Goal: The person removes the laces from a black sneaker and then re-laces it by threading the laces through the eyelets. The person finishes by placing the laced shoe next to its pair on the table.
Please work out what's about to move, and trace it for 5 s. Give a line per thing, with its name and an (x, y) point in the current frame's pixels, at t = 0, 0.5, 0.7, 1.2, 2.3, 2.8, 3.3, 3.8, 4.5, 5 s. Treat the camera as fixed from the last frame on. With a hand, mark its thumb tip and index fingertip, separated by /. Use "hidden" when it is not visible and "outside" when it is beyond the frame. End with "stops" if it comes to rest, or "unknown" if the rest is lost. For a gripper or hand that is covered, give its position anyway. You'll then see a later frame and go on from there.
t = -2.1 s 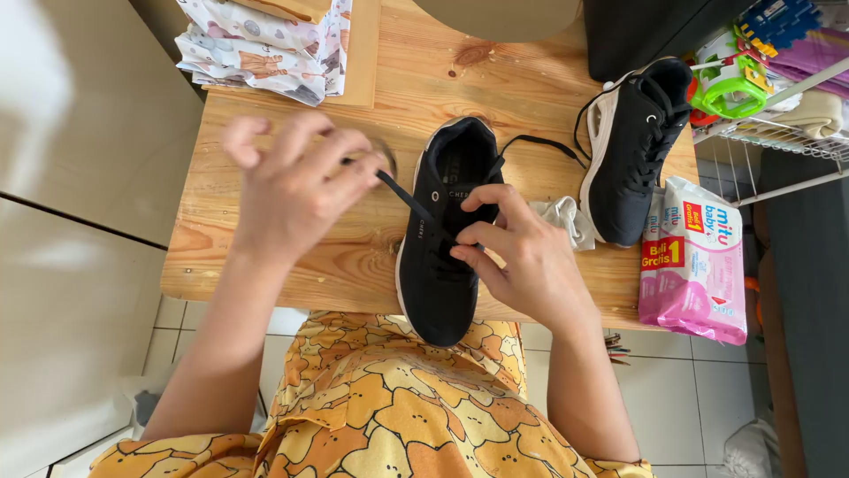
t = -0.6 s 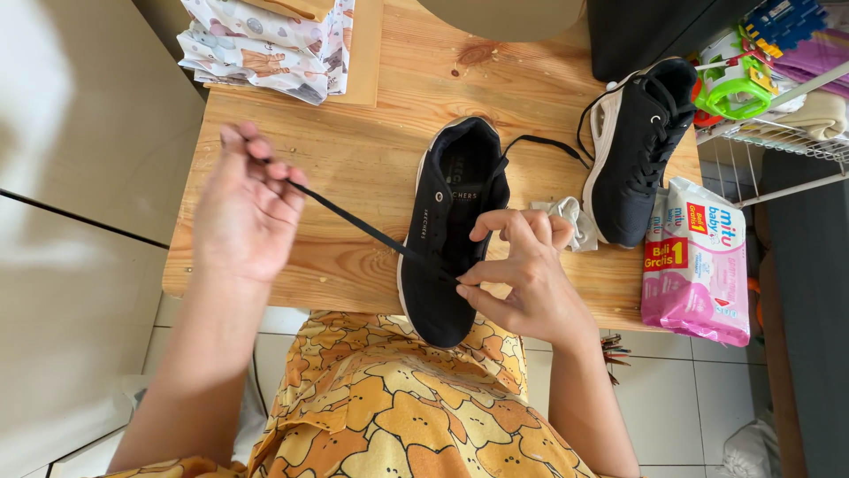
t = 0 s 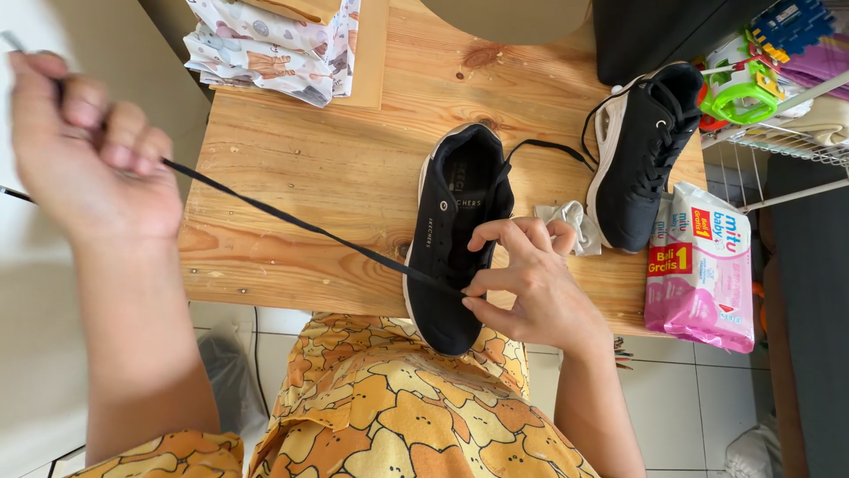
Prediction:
black shoelace: (348, 244) (450, 253) (451, 253) (454, 253) (584, 176) (560, 174) (509, 173) (513, 175) (569, 280) (602, 300)
left hand: (23, 72)/(72, 97) (431, 250)/(420, 280) (436, 248)/(418, 278) (442, 250)/(397, 259) (445, 220)/(442, 201) (451, 222)/(448, 210) (471, 254)/(447, 244) (477, 257)/(461, 250) (518, 323)/(506, 309) (490, 316)/(473, 312)
right hand: (471, 307)/(475, 301) (467, 234)/(468, 224) (462, 242)/(462, 233) (459, 246)/(460, 235) outside/(839, 77) outside/(815, 34) (581, 85)/(601, 31) (534, 213)/(538, 206) (686, 199)/(660, 204) (835, 252)/(813, 246)

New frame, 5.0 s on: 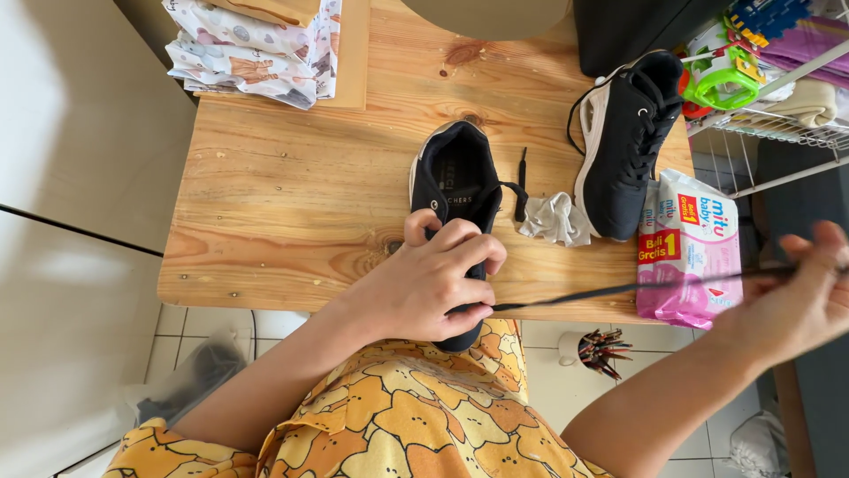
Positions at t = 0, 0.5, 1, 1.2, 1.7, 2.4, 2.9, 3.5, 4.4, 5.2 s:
black sneaker: (456, 228) (459, 228) (458, 235) (459, 235) (459, 236) (437, 213) (439, 219) (451, 234) (452, 239) (455, 240)
black shoelace: (597, 293) (562, 306) (519, 297) (508, 289) (506, 290) (483, 233) (476, 246) (363, 167) (365, 198) (461, 253)
left hand: (485, 314)/(468, 311) (492, 319)/(481, 307) (467, 245)/(463, 237) (470, 247)/(467, 239) (471, 254)/(469, 247) (451, 201)/(433, 205) (443, 200)/(430, 206) (38, 10)/(34, 39) (475, 217)/(468, 209) (487, 228)/(478, 212)
right hand: (826, 238)/(804, 233) (653, 217)/(626, 227) (520, 257)/(513, 240) (504, 264)/(506, 262) (494, 259)/(499, 260) (498, 205)/(502, 181) (484, 200)/(488, 148) (506, 221)/(513, 165) (493, 226)/(502, 171) (489, 233)/(497, 190)

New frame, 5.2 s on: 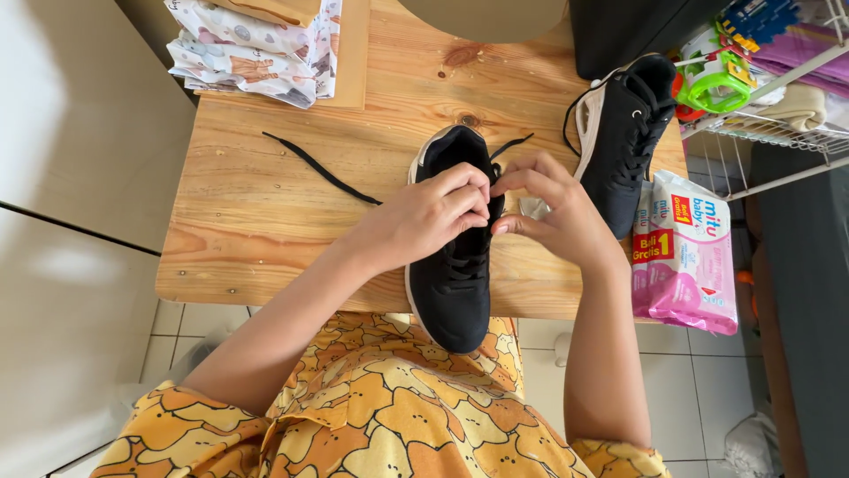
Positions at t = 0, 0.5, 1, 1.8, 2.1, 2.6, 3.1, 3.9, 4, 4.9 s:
black shoelace: (459, 252) (457, 245) (458, 245) (458, 239) (449, 232) (447, 233) (456, 226) (450, 224) (447, 222) (400, 193)
left hand: (485, 227)/(476, 211) (475, 216)/(468, 203) (474, 217)/(460, 202) (471, 199)/(449, 195) (437, 208)/(411, 229) (442, 218)/(425, 258) (459, 215)/(454, 200) (446, 196)/(421, 243) (434, 186)/(414, 238) (410, 172)/(429, 156)
right hand: (488, 232)/(495, 189) (482, 222)/(486, 190) (481, 229)/(488, 200) (478, 237)/(479, 224) (477, 247)/(486, 234) (470, 242)/(476, 233) (468, 233)/(472, 219) (468, 234)/(471, 229) (467, 235)/(470, 233) (462, 229)/(471, 181)

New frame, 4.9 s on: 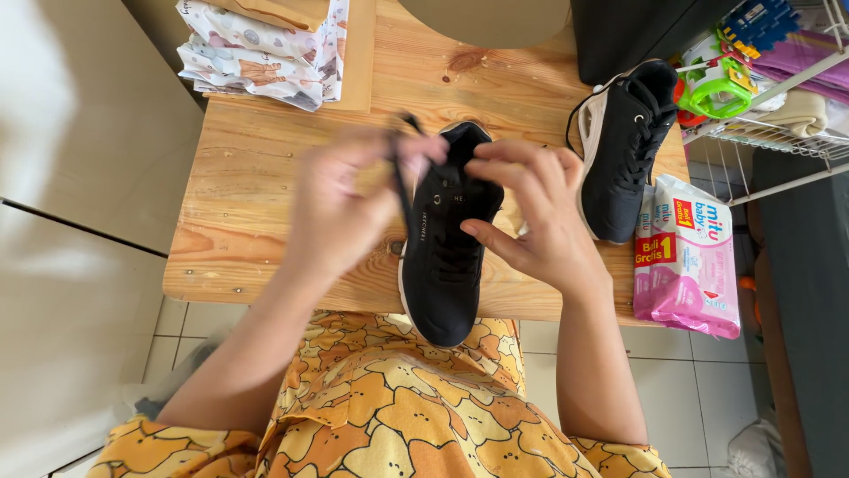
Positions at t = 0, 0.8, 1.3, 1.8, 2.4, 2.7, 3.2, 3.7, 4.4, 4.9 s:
black sneaker: (447, 235) (448, 234) (446, 233) (447, 234) (452, 236) (453, 238) (457, 239) (464, 238) (468, 239) (472, 240)
black shoelace: (403, 193) (576, 258) (522, 267) (482, 258) (479, 252) (471, 249) (468, 249) (474, 250) (597, 254) (611, 290)
left hand: (413, 172)/(432, 156) (464, 186)/(468, 178) (455, 215)/(438, 194) (457, 207)/(455, 191) (460, 205)/(459, 189) (461, 208)/(460, 196) (461, 210)/(466, 198) (463, 201)/(469, 199) (481, 209)/(477, 200) (482, 210)/(480, 198)
right hand: (464, 229)/(474, 181) (733, 202)/(709, 196) (555, 219)/(559, 207) (488, 226)/(492, 225) (472, 235)/(478, 229) (475, 238)/(485, 230) (470, 249)/(469, 236) (474, 238)/(476, 235) (839, 247)/(824, 234) (795, 306)/(808, 285)

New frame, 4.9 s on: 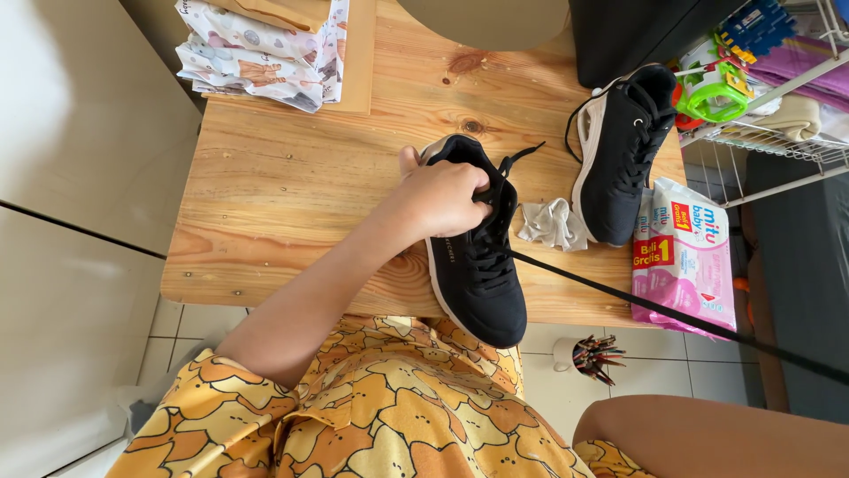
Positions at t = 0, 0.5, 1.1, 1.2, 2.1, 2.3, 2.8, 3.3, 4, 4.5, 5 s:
black shoelace: (610, 291) (572, 329) (500, 233) (500, 226) (435, 183) (487, 226) (502, 256) (489, 264) (487, 262) stops
left hand: (482, 211)/(480, 200) (502, 203)/(492, 180) (511, 207)/(504, 201) (515, 195)/(511, 193) (478, 48)/(468, 95) (521, 176)/(502, 182) (488, 217)/(477, 215) (473, 220)/(470, 217) (466, 237)/(461, 236) (461, 253)/(450, 254) (462, 252)/(455, 251)
right hand: (790, 306)/(803, 285) (718, 340)/(721, 300) (510, 247)/(509, 231) (506, 238)/(504, 225) (481, 247)/(493, 235) (482, 243)/(492, 232) (499, 224)/(499, 197) (482, 220)/(488, 192) (476, 213)/(477, 199) stops

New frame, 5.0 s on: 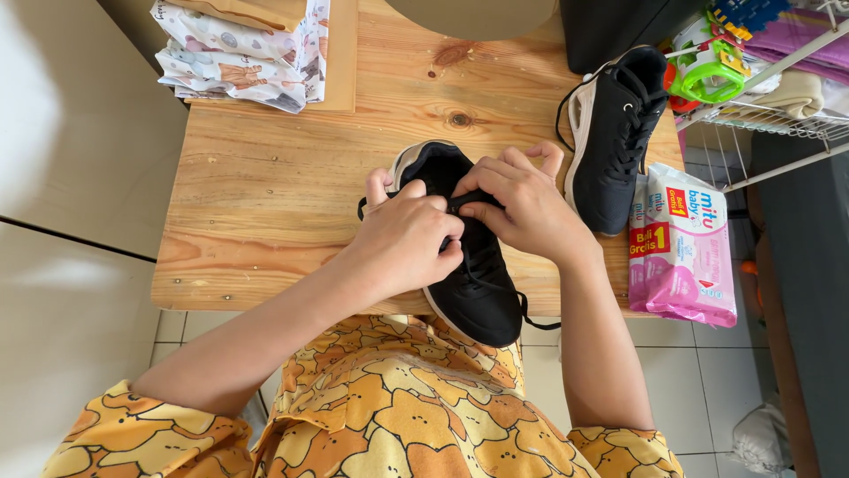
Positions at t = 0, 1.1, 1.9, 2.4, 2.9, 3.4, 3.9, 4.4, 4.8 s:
black shoelace: (475, 263) (464, 262) (473, 269) (472, 268) (475, 266) (474, 265) (476, 260) (483, 255) (538, 210)
left hand: (453, 249)/(446, 247) (445, 242)/(435, 249) (445, 255)/(432, 258) (444, 245)/(435, 255) (446, 244)/(440, 255) (446, 240)/(439, 252) (450, 244)/(436, 253) (462, 251)/(456, 218) (465, 255)/(458, 210)
right hand: (464, 212)/(465, 200) (478, 240)/(484, 232) (478, 257)/(494, 249) (486, 247)/(493, 245) (488, 245)/(494, 241) (476, 250)/(502, 241) (476, 239)/(494, 242) (493, 235)/(504, 236) (698, 146)/(709, 153)

